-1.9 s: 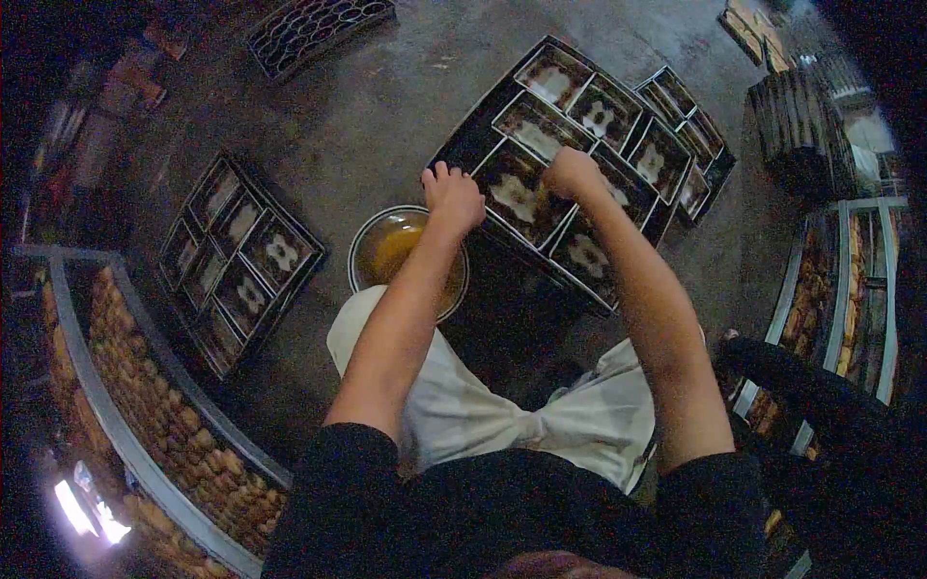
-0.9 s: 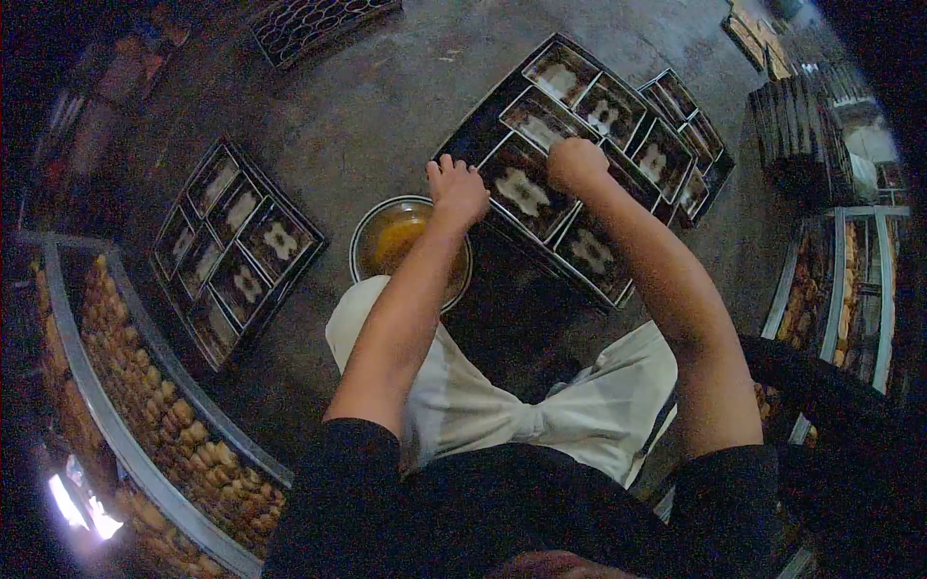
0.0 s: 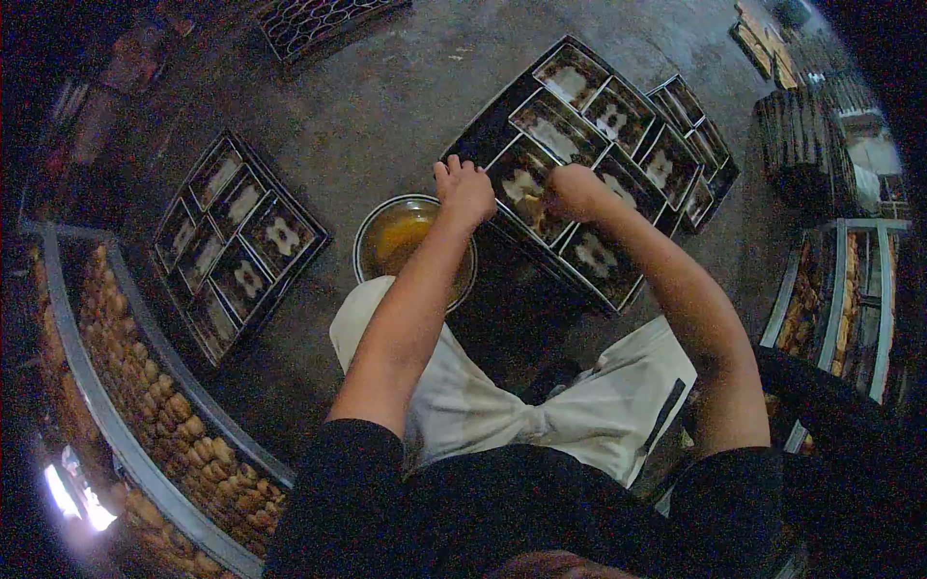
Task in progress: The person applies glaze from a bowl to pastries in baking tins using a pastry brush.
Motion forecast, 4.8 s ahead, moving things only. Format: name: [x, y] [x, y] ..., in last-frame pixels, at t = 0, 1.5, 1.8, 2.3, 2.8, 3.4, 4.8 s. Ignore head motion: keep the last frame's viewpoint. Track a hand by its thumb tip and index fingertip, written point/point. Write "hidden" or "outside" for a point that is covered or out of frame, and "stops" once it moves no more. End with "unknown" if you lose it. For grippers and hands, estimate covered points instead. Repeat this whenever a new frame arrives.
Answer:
yellow pastry brush: [542, 204] [453, 248] [434, 252] [469, 268] [547, 230] [622, 189] [650, 177]
left hand: [482, 190]/[476, 176] [401, 193]/[409, 168] [406, 197]/[415, 170] [435, 178]/[438, 156] [470, 149]/[466, 134] [601, 214]/[602, 177] [599, 223]/[596, 181]
right hand: [553, 201]/[561, 195] [474, 255]/[487, 255] [442, 268]/[448, 268] [494, 263]/[498, 268] [593, 242]/[582, 255] [637, 192]/[638, 201] [663, 181]/[665, 184]

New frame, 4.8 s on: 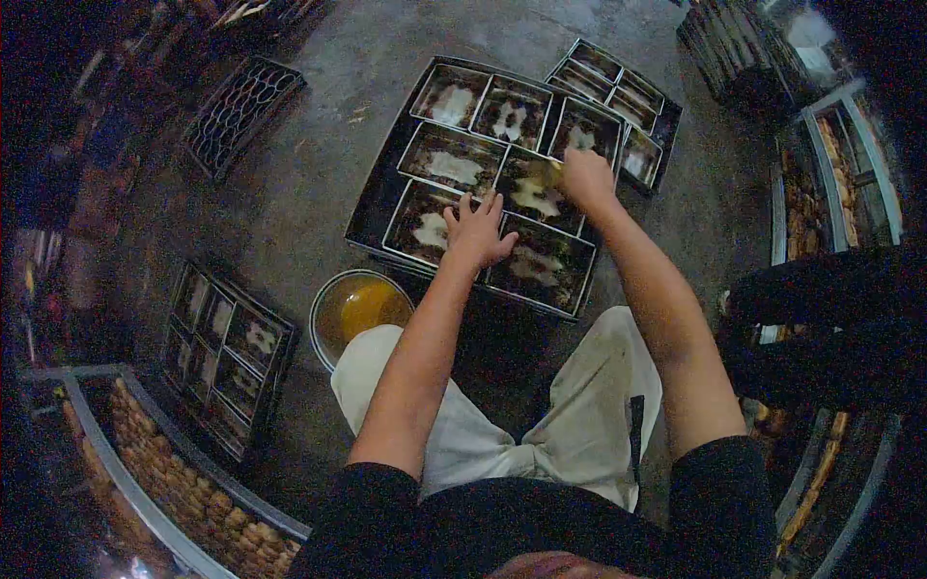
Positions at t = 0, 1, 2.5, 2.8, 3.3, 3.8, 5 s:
yellow pastry brush: [552, 165] [571, 182] [431, 266] [376, 319] [390, 312] [400, 311] [435, 158]
right hand: [566, 164]/[573, 165] [579, 181]/[590, 171] [462, 264]/[474, 267] [388, 326]/[395, 321] [401, 310]/[415, 304] [426, 306]/[436, 312] [453, 151]/[468, 161]

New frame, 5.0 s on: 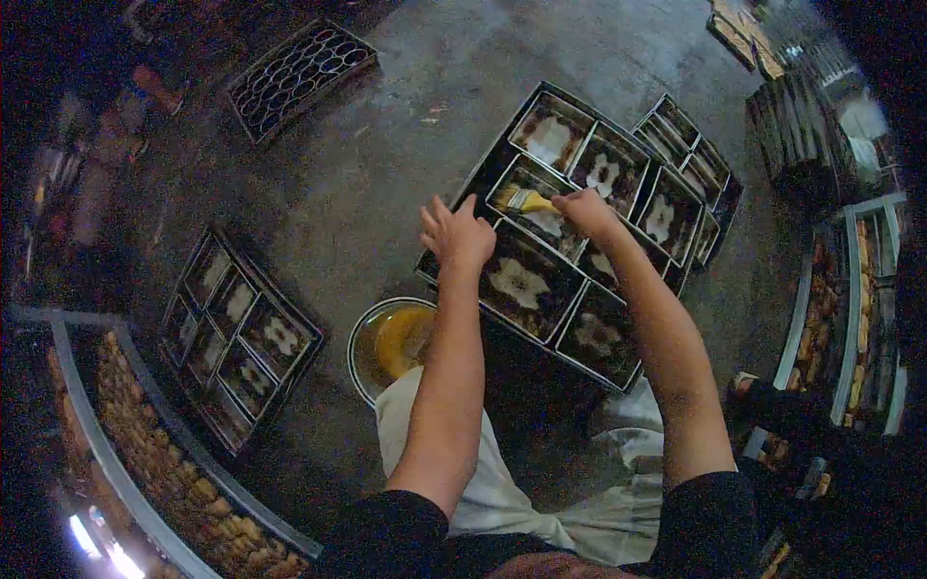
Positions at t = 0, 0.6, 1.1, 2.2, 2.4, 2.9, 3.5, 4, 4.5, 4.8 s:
yellow pastry brush: [530, 201] [539, 198] [593, 203] [530, 193] [552, 173] [554, 190] hidden hidden [576, 216] [572, 220]
left hand: [482, 222]/[468, 199] [501, 227]/[489, 199] [497, 223]/[491, 198] [500, 226]/[492, 198] stops
right hand: [553, 200]/[563, 214] [554, 192]/[569, 194] [602, 199]/[608, 195] [537, 203]/[547, 205] [555, 179]/[566, 183] [560, 180]/[566, 175] [563, 174]/[567, 171] [550, 185]/[552, 185] [598, 215]/[592, 207] [548, 185]/[556, 180]

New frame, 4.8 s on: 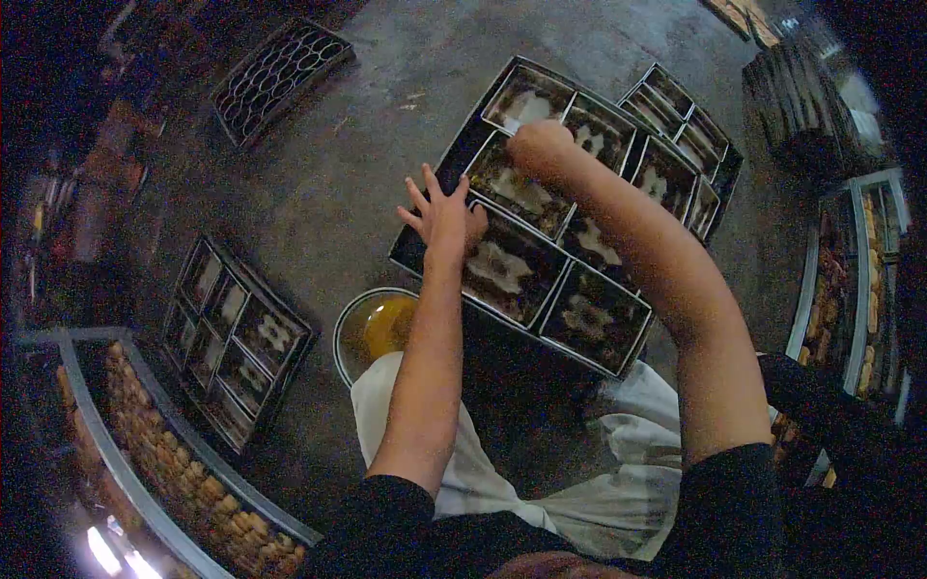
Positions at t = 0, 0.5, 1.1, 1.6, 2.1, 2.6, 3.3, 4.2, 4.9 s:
yellow pastry brush: [549, 196] [543, 203] [536, 211] [440, 232] [403, 359] [411, 363] [450, 354] [656, 185] [683, 180]
left hand: [476, 211]/[464, 179] [476, 213]/[463, 181] [473, 219]/[461, 183] [381, 230]/[374, 208] [331, 246]/[320, 228] [325, 247]/[314, 229] [375, 214]/[364, 201] [658, 221]/[646, 181] [658, 225]/[641, 185]
right hand: [521, 161]/[530, 155] [522, 162]/[521, 154] [539, 192]/[539, 184] [489, 246]/[467, 240] [413, 364]/[416, 364] [426, 364]/[431, 364] [494, 369]/[457, 354] [667, 185]/[671, 187] [689, 171]/[692, 175]

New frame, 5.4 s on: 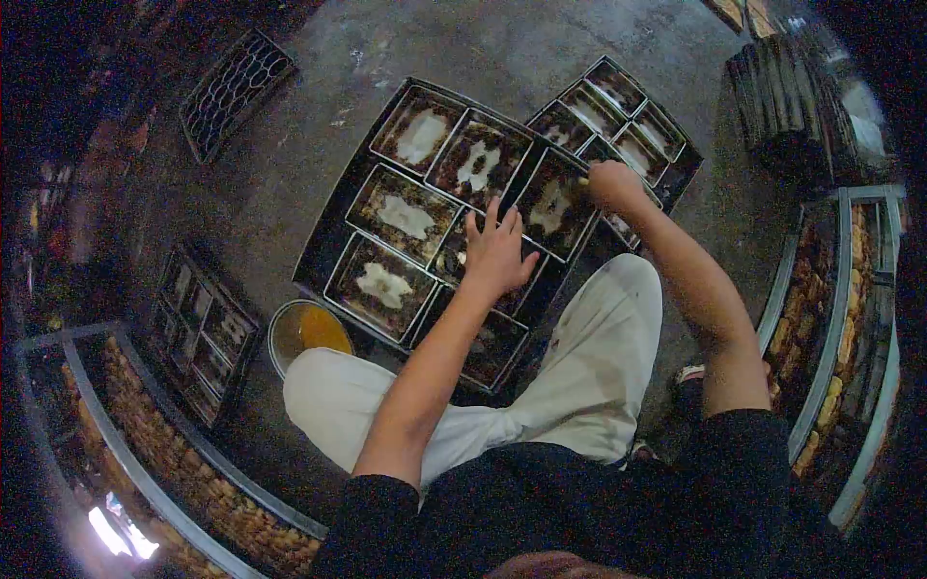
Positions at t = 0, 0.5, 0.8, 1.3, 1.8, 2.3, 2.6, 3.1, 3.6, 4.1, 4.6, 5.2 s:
yellow pastry brush: [582, 181] [558, 202] [577, 179] [581, 181] [564, 173] [570, 183] [571, 221] [525, 220] [308, 355] [321, 356] [333, 357] [359, 303]
left hand: [532, 254]/[516, 213] [515, 246]/[502, 210] [521, 252]/[510, 217] [522, 250]/[512, 216] [522, 251]/[509, 221] [515, 255]/[501, 223] [517, 253]/[505, 225] [460, 258]/[451, 233] [260, 380]/[244, 375] [259, 396]/[247, 394] [233, 398]/[228, 397] [246, 293]/[238, 281]
right hand: [588, 189]/[594, 189] [564, 210]/[580, 211] [585, 188]/[589, 189] [591, 183]/[594, 185] [581, 192]/[578, 186] [586, 198]/[583, 196] [592, 227]/[596, 229] [557, 232]/[552, 226] [317, 352]/[320, 346] [321, 355]/[319, 343] [336, 355]/[338, 344] [381, 296]/[384, 304]

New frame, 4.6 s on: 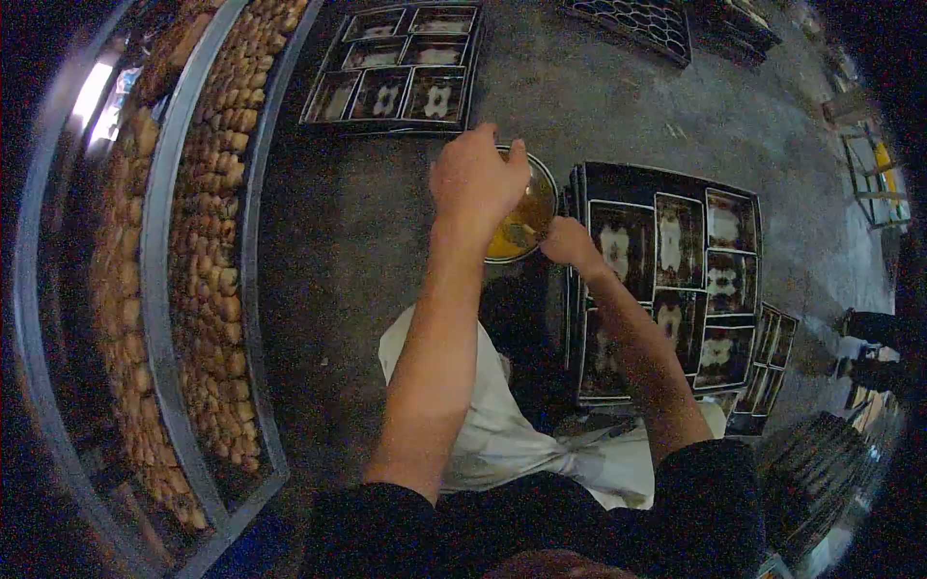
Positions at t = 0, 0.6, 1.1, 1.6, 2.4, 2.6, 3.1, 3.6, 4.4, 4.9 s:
yellow pastry brush: [530, 234] [660, 259] [744, 376] [738, 372] [719, 377] [739, 353] [699, 269] [505, 216] [583, 216] [755, 301]
left hand: [519, 145]/[489, 133] [679, 155]/[674, 138] [706, 337]/[722, 328] [701, 315]/[710, 304] [704, 300]/[712, 288] [703, 267]/[709, 253] [646, 208]/[650, 187] [501, 168]/[491, 143] [585, 136]/[577, 120] [720, 272]/[730, 243]
right hand: [539, 238]/[544, 234] [682, 279]/[664, 281] [751, 387]/[749, 395] [739, 377]/[739, 383] [722, 389]/[721, 393] [744, 373]/[740, 374] [709, 294]/[704, 296] [514, 220]/[515, 223] [600, 240]/[591, 254] [758, 314]/[753, 326]

